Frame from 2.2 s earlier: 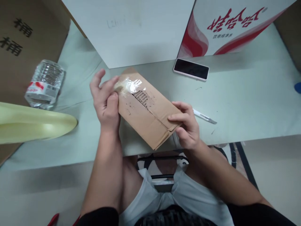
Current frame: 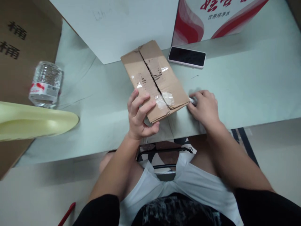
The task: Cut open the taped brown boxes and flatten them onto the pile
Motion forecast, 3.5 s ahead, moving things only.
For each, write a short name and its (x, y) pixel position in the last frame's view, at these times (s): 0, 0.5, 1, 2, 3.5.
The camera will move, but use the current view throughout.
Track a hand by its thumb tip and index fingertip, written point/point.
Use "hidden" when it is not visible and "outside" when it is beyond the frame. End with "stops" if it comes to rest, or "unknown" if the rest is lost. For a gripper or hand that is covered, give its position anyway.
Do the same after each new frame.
small brown taped cardboard box: (154, 83) (155, 83) (151, 82) (153, 82) (145, 78)
white utility knife: (193, 100) (285, 78) (221, 122) (197, 129) (248, 100)
left hand: (159, 125)/(155, 104) (161, 125)/(156, 103) (163, 128)/(157, 104) (162, 130)/(156, 105) (146, 122)/(132, 96)
right hand: (189, 101)/(190, 97) (246, 79)/(265, 78) (180, 108)/(198, 125) (169, 113)/(178, 122) (251, 91)/(226, 93)

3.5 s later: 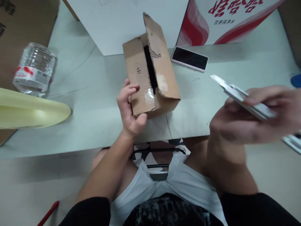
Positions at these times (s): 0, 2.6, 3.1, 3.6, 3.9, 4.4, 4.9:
small brown taped cardboard box: (150, 74) (164, 119) (163, 126) (151, 117) (134, 86) (146, 91) (141, 84)
white utility knife: (252, 105) (196, 98) stops
left hand: (147, 120)/(134, 91) (129, 86)/(138, 82) (133, 104)/(134, 99) unknown
right hand: (255, 97)/(229, 97) (209, 87)/(189, 87) (206, 89)/(188, 88) (207, 87)/(195, 82) (187, 95)/(183, 86) (179, 94)/(185, 83) (176, 103)/(175, 98)

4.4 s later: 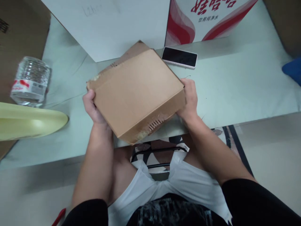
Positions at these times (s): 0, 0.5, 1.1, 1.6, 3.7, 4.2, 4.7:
small brown taped cardboard box: (136, 93) (132, 86) (139, 90) (138, 84) hidden outside outside
left hand: (88, 88)/(98, 84) (82, 91)/(94, 85) (95, 90)/(106, 87) (92, 91)/(103, 87) (79, 83)/(111, 79) (97, 82)/(119, 84) (106, 82)/(125, 86)
right hand: (170, 93)/(175, 82) (166, 102)/(165, 97) (148, 118)/(147, 114) (146, 120)/(144, 119) unknown

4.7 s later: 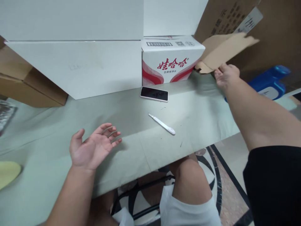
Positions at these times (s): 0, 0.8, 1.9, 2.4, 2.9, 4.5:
small brown taped cardboard box: (225, 51) (186, 84) stops
small brown taped cardboard box: hidden outside outside (19, 165) (56, 158) (91, 141)
left hand: (85, 126)/(106, 126) (47, 139)/(75, 135) outside outside/(15, 136) (7, 151)/(38, 146) (46, 142)/(57, 129)
right hand: (220, 63)/(220, 66) (148, 91)/(147, 92) (42, 132)/(58, 136) (125, 162)/(121, 170) (120, 152)/(108, 154) (139, 132)/(138, 118)

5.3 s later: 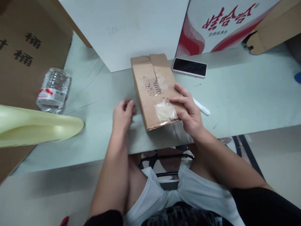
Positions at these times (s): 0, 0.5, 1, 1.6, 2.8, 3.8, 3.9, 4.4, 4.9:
white utility knife: (201, 107) (201, 107) (191, 98) (215, 75) (202, 136) (204, 136) (209, 136) (213, 136) hidden
left hand: (135, 100)/(135, 104) (140, 109)/(141, 97) (139, 111)/(142, 96) (140, 108)/(143, 95) (143, 112)/(144, 97) stops
right hand: (177, 113)/(168, 102) (180, 110)/(167, 100) (190, 99)/(191, 93) (209, 76)/(218, 41) (170, 114)/(170, 121) (168, 117)/(170, 124) (171, 117)/(173, 123) (172, 120)/(174, 126) unknown

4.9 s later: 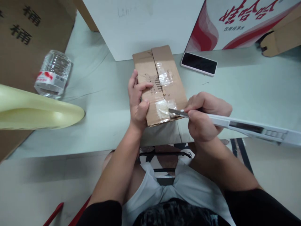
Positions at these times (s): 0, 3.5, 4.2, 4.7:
small brown taped cardboard box: (159, 85) (155, 128) (157, 121) (140, 100)
left hand: (148, 103)/(150, 88) (128, 89)/(133, 94) (119, 103)/(132, 94) (90, 92)/(106, 97)

